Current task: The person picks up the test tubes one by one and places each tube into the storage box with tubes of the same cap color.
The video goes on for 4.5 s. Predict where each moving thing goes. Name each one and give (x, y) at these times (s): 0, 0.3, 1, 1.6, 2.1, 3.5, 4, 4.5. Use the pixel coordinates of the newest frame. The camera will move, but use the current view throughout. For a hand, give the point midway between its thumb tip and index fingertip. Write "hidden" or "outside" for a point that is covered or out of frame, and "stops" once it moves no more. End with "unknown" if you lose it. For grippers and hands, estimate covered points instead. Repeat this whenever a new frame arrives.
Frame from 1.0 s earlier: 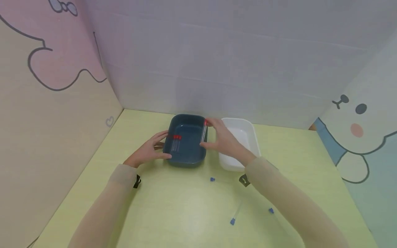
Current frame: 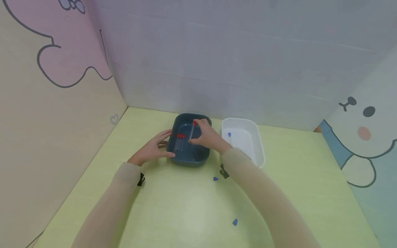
red-capped test tube: (192, 131) (190, 133) (188, 138) (186, 142) stops
right hand: (190, 130) (188, 133) (186, 139) (184, 142) (183, 142) (210, 128) (222, 128) (232, 130)

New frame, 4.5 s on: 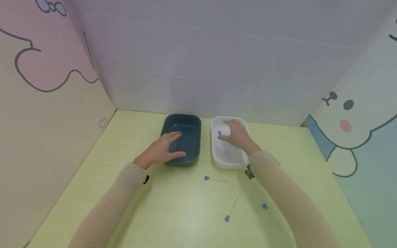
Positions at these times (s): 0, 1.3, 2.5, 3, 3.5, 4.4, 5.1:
blue-capped test tube: (216, 179) (216, 179) (216, 179) (217, 181) (213, 187) (211, 186) (210, 188)
left hand: (182, 144) (198, 160) (209, 178) (209, 183) (208, 182) (208, 179) (209, 189)
right hand: (220, 129) (244, 137) (246, 138) stops

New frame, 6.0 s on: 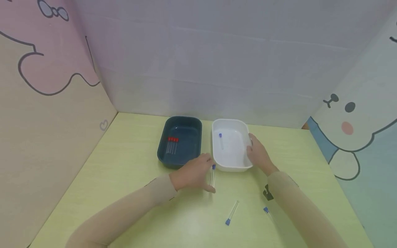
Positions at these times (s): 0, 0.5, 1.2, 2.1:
blue-capped test tube: (213, 176) (217, 158) (219, 143) hidden
left hand: (214, 178) (217, 160) (220, 145) (225, 143)

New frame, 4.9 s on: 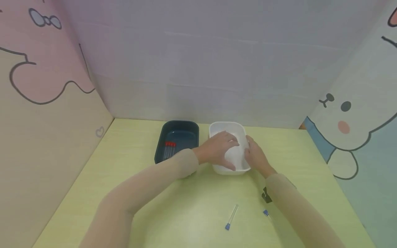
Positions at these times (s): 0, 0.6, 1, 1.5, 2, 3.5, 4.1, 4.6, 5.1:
blue-capped test tube: (232, 217) (232, 217) (232, 217) (232, 217) hidden (225, 206) (221, 198) (223, 203) (225, 199)
left hand: (235, 157) (239, 186) (241, 201) (237, 214) (234, 215) (224, 204) (221, 197) (222, 204) (227, 200)

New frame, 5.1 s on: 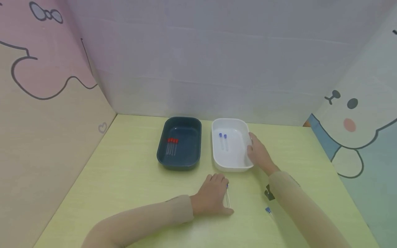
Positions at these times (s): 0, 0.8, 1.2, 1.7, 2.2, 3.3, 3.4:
blue-capped test tube: (228, 196) (234, 172) (236, 153) (236, 137) (234, 134) (233, 138) (234, 138)
left hand: (229, 198) (234, 173) (236, 153) (236, 138) (235, 135) (234, 138) (235, 139)

